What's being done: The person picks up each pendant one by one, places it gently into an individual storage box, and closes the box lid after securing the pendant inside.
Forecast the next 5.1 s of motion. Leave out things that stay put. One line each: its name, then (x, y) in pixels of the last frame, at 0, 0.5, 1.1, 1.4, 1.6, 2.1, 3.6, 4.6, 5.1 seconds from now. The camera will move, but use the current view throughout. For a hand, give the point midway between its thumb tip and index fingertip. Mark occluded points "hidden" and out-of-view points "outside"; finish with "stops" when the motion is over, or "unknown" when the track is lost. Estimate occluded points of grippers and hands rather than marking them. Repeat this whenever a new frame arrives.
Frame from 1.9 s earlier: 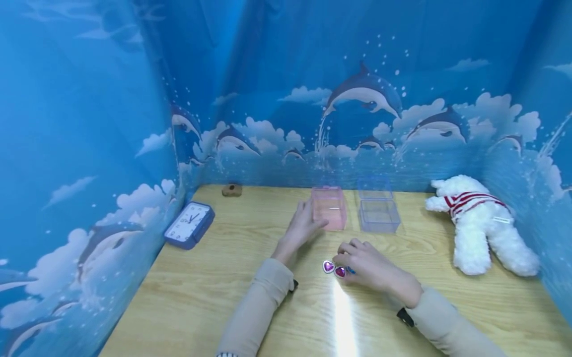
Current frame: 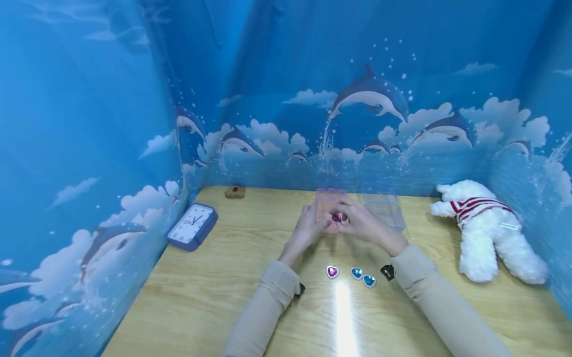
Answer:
pink heart pendant: (337, 217) (331, 210) (326, 211) (323, 215) stops
pink heart pendant: (332, 272) (332, 272) (332, 272) (332, 272) (332, 272) (332, 272) (339, 242) (336, 210) (334, 215)
right hand: (332, 221) (323, 211) (321, 217) (320, 215) (320, 212) (328, 230) (334, 246) (332, 216) (329, 221)

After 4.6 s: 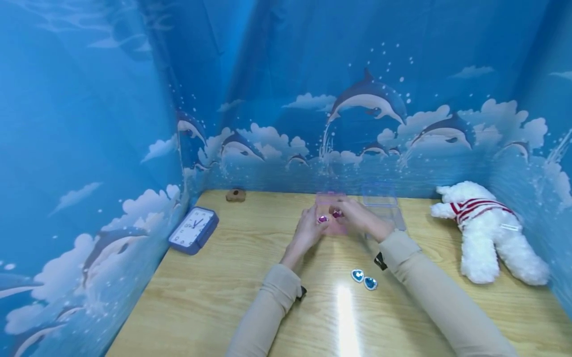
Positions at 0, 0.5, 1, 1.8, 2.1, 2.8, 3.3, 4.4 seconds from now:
pink heart pendant: (336, 212) (334, 217) (334, 224) stops
blue heart pendant: (370, 283) (370, 283) (370, 283) (370, 283) (370, 283) (370, 283) (372, 284) (369, 229)
left hand: (321, 212) (321, 212) (321, 212) (321, 211) (340, 215) (381, 285) (376, 290) (376, 231)
right hand: (332, 218) (329, 223) (334, 203) (394, 204) (391, 213) (392, 217) (393, 217) (386, 218)

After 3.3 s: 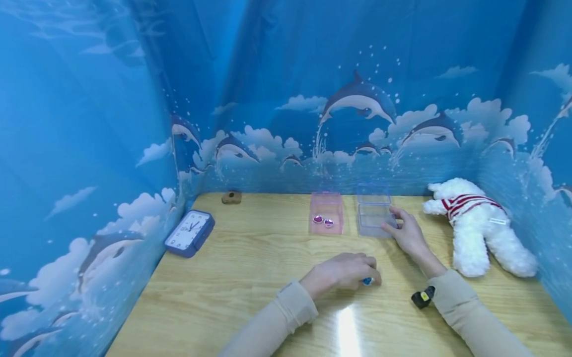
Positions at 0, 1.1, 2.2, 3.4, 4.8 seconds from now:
blue heart pendant: (367, 281) (363, 227) (359, 219) stops
left hand: (371, 286) (370, 228) (363, 218) (366, 235) (357, 267)

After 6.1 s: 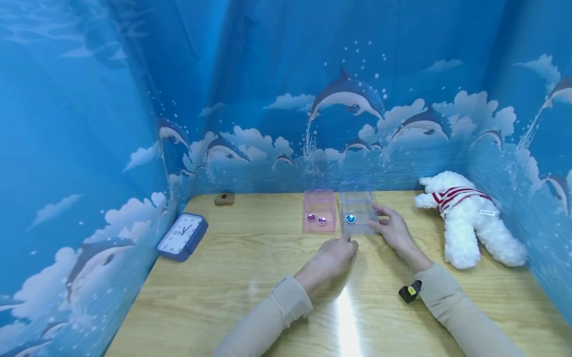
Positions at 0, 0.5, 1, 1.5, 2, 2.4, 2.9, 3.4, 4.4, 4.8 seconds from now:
blue heart pendant: hidden (357, 230) (363, 217) (366, 214) (370, 214) (370, 218) (368, 212) stops
left hand: (353, 255) (361, 231) (364, 217) (369, 217) (371, 215) (370, 217) (359, 200) (347, 188) (343, 186) (347, 189)
right hand: (371, 212) (371, 213) (371, 213) (373, 213) (372, 213) (373, 214) (374, 212) (382, 190) stops

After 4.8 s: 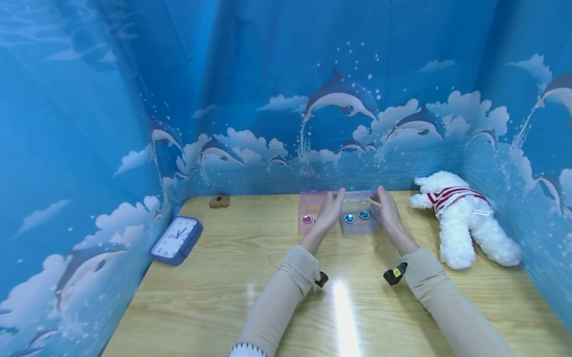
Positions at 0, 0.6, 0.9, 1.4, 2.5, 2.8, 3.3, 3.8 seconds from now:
left hand: (342, 191) (344, 201) (345, 206) (345, 210) (297, 193) (297, 193) stops
right hand: (378, 189) (374, 196) (375, 199) (374, 201) (323, 188) (323, 189) (329, 185) (325, 188)

